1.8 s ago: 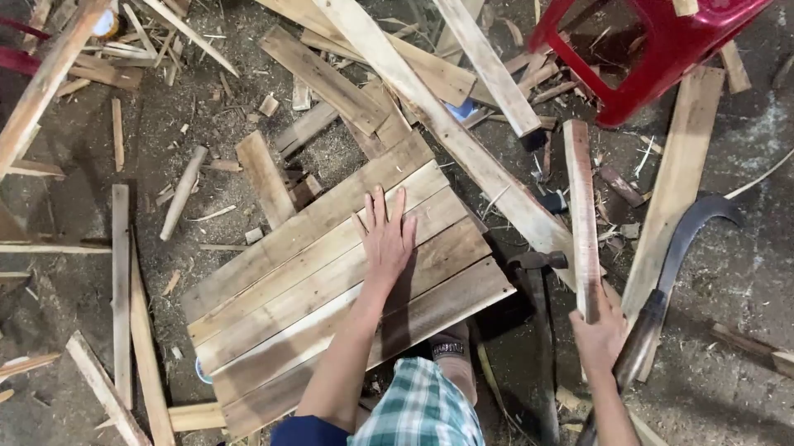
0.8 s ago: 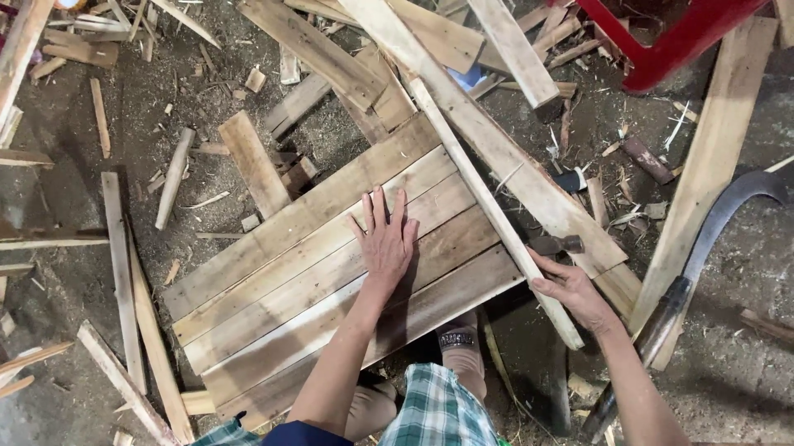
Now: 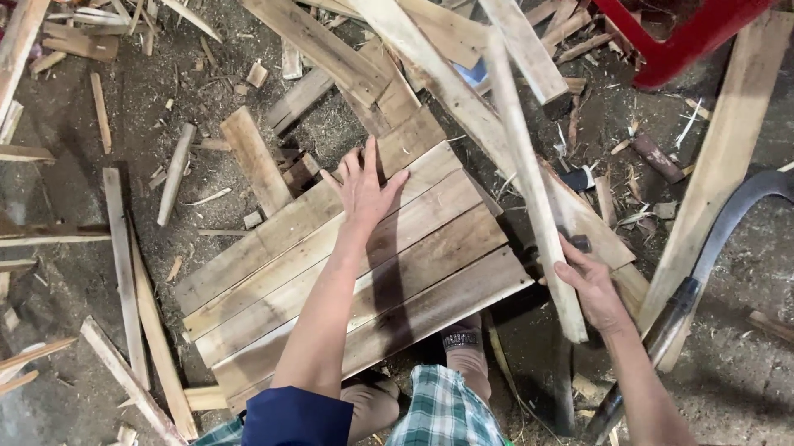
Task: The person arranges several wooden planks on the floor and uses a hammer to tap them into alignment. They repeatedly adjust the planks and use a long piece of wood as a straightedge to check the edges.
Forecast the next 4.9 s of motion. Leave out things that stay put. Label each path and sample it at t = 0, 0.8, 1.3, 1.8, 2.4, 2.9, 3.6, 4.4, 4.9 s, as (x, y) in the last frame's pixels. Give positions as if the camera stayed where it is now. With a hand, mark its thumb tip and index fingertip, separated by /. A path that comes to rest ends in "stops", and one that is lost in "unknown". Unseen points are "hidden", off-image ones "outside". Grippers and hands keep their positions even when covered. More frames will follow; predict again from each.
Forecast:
large panel of joined wooden planks: (351, 264) (347, 263) (343, 261) (342, 259) (344, 261) (343, 263) (349, 259) (344, 261) (349, 234)
long narrow wooden strip: (536, 192) (524, 196) (502, 194) (487, 200) (490, 197) (492, 199) (492, 194) (508, 188) (513, 151)
left hand: (406, 175)/(373, 139) (405, 175)/(372, 139) (403, 175)/(368, 140) (402, 174)/(367, 138) (436, 225)/(425, 191) (436, 224)/(431, 191) (507, 297)/(491, 236) (472, 298)/(481, 248) (432, 357)/(431, 330)
right hand: (557, 267)/(558, 239) (562, 267)/(562, 236) (542, 267)/(541, 237) (534, 269)/(531, 243) (535, 268)/(531, 240) (536, 270)/(534, 242) (540, 273)/(537, 242) (545, 265)/(544, 235) (539, 233)/(534, 198)

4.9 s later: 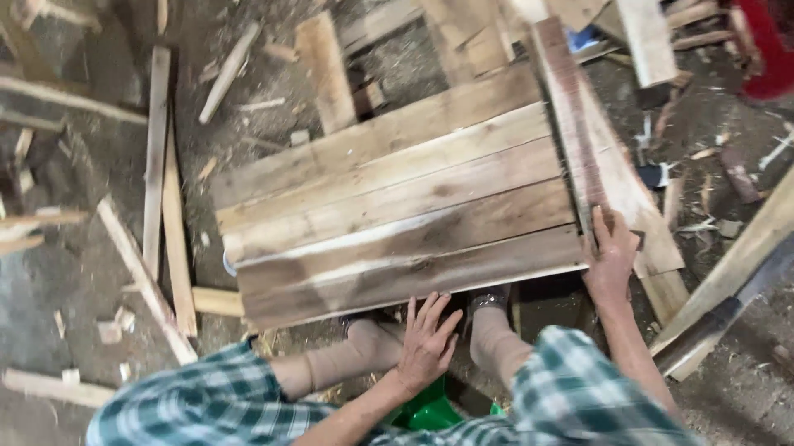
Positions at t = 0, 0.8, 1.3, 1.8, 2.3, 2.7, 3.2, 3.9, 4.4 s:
large panel of joined wooden planks: (397, 198) (383, 211) (370, 205) (364, 201) (370, 201) (371, 199) stops
long narrow wooden strip: (583, 155) (578, 148) (573, 175) (569, 163) (572, 147) (572, 151) (569, 172) (575, 153) (578, 156)
left hand: (452, 337)/(459, 312) (311, 303)/(329, 287) (312, 294)/(323, 287) (308, 284)/(321, 277) (404, 235)/(389, 203) (428, 215)/(395, 171) (430, 215)/(395, 174) (328, 299)/(332, 308) (345, 282)/(355, 274)
right hand: (585, 244)/(592, 207) (569, 215)/(569, 214) (561, 201)/(562, 196) (531, 209)/(566, 193) (545, 200)/(573, 213) (535, 200)/(575, 205) (534, 204)/(572, 207) (557, 185)/(579, 186) (572, 190)/(580, 182)

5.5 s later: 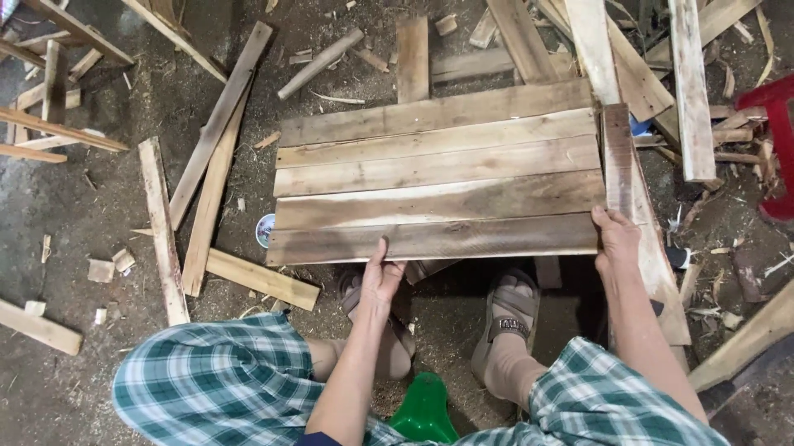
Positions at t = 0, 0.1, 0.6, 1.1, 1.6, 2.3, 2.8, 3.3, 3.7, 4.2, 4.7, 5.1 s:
large panel of joined wooden planks: (437, 170) (435, 173) (426, 172) (423, 175) (425, 170) (441, 208) (442, 216) (442, 219) (433, 215) (433, 211) (442, 208) (442, 209)
long narrow wooden strip: (619, 198) (619, 198) (619, 198) (619, 198) (619, 198) (619, 198) (619, 198) (619, 198) (619, 198) (623, 208) (636, 181) (627, 189)
left hand: (382, 239)/(384, 237) (381, 237)/(382, 233) (379, 238)/(379, 233) (379, 242)/(379, 238) (345, 226)/(348, 226) (354, 273)/(360, 269) (365, 273)/(373, 272) (392, 282)/(400, 289) (388, 284)/(410, 289) (410, 275)/(415, 273) (415, 272)/(419, 270) (416, 272)/(424, 275)
right hand: (597, 205)/(601, 214) (595, 204)/(599, 211) (582, 207)/(588, 212) (571, 207)/(585, 194) (587, 195)/(584, 206) (604, 243)/(604, 250) (597, 235)/(599, 242) (593, 242)/(596, 244) (601, 265)/(603, 260) (607, 307)/(640, 281) (647, 285)/(648, 265) (639, 278)/(636, 259)

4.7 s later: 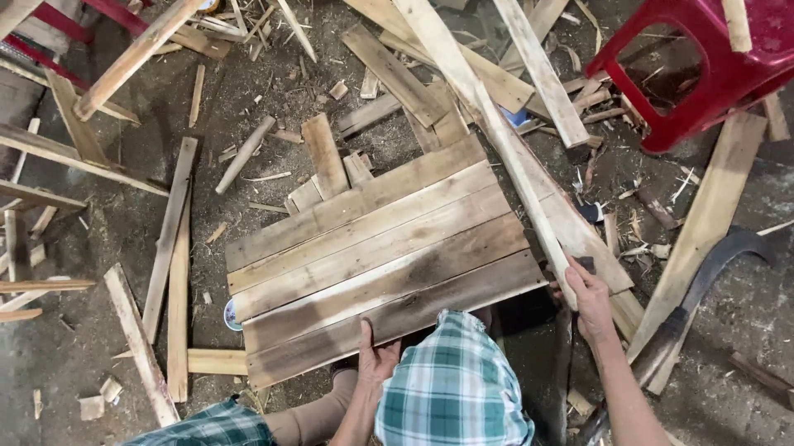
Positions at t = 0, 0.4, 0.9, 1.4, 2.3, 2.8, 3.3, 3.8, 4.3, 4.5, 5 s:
large panel of joined wooden planks: (376, 258) (376, 259) (381, 258) (384, 254) (395, 249) (384, 255) (380, 255) (384, 259) (395, 265) (382, 273) (360, 271)
left hand: (366, 325)/(374, 320) (365, 325)/(380, 324) (366, 322)/(381, 317) (371, 323)/(399, 329) (374, 305)/(402, 302) (367, 320)/(388, 315) (370, 323)/(378, 318) (373, 328)/(400, 327) (324, 222)/(313, 214) (326, 204)/(312, 207) (318, 221)/(307, 215)
right hand: (565, 272)/(564, 253) (553, 270)/(548, 252) (551, 270)/(550, 249) (553, 270)/(551, 249) (551, 267)/(550, 250) (556, 271)/(558, 250) (549, 275)/(550, 270) (557, 272)/(553, 277) (554, 305)/(551, 296) (560, 302)/(552, 297) (538, 301)/(532, 298)

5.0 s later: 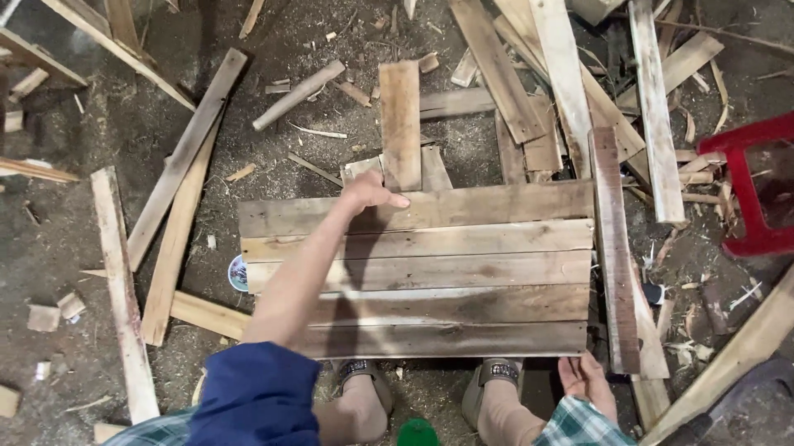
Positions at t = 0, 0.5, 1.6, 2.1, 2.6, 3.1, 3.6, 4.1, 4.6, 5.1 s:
large panel of joined wooden planks: (419, 269) (361, 210) (277, 203) (278, 216) (294, 221) (296, 246) (320, 242) (322, 231) (323, 245) (312, 258)
curved billhook knife: (704, 398) (704, 398) (704, 398) (704, 398) (704, 398) (704, 398) (704, 398) (711, 388) (627, 331) (540, 273)
small square slatted wooden panel: (378, 171) hidden (434, 199) (449, 229) (464, 261) (464, 263) (475, 260) stops
left hand: (407, 208)/(386, 190) (301, 180)/(267, 163) (167, 204)/(128, 202) (176, 224)/(132, 204) (176, 245)/(135, 218) (207, 258)/(172, 236) (224, 251)/(196, 235) (235, 233)/(209, 228) (247, 241)/(220, 256) (240, 263)/(216, 258)
right hand: (587, 358)/(580, 351) (533, 261)/(531, 255) (468, 218)/(479, 199) (486, 247)/(495, 221) (506, 275)/(511, 249) (484, 302)/(504, 256) (589, 359)/(608, 338) (677, 415)/(717, 417) (643, 420)/(669, 425) (548, 349)/(565, 315)

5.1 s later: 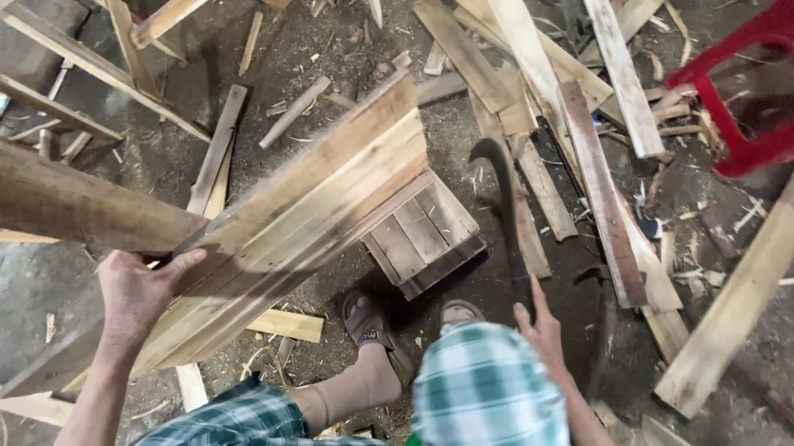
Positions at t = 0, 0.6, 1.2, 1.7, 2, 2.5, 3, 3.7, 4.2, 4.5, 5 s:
large panel of joined wooden planks: (267, 248) (282, 246) (282, 248) (286, 250) (287, 249) (286, 240) (279, 235) (299, 235) (318, 231) (311, 231) (295, 236)
curved billhook knife: (515, 248) (479, 238) (480, 240) (478, 241) (477, 248) (494, 231) outside (517, 208) (508, 221) (495, 232) (487, 245)
left hand: (199, 256)/(179, 255) (214, 265)/(197, 250) (212, 264)/(197, 251) (215, 264)/(196, 253) (213, 265)/(195, 249) (213, 252)/(189, 273) (225, 219)/(195, 228) (248, 238)/(206, 208) (262, 242)/(219, 231) (250, 245)/(218, 240) (230, 250)/(214, 234)
right hand: (518, 311)/(531, 276) (487, 301)/(496, 265) (490, 303)/(496, 264) (485, 304)/(496, 265) (482, 307)/(490, 270) (494, 287)/(506, 254) outside (508, 267)/(529, 235) (502, 276)/(520, 248) (489, 280)/(511, 256) (489, 297)/(502, 268)

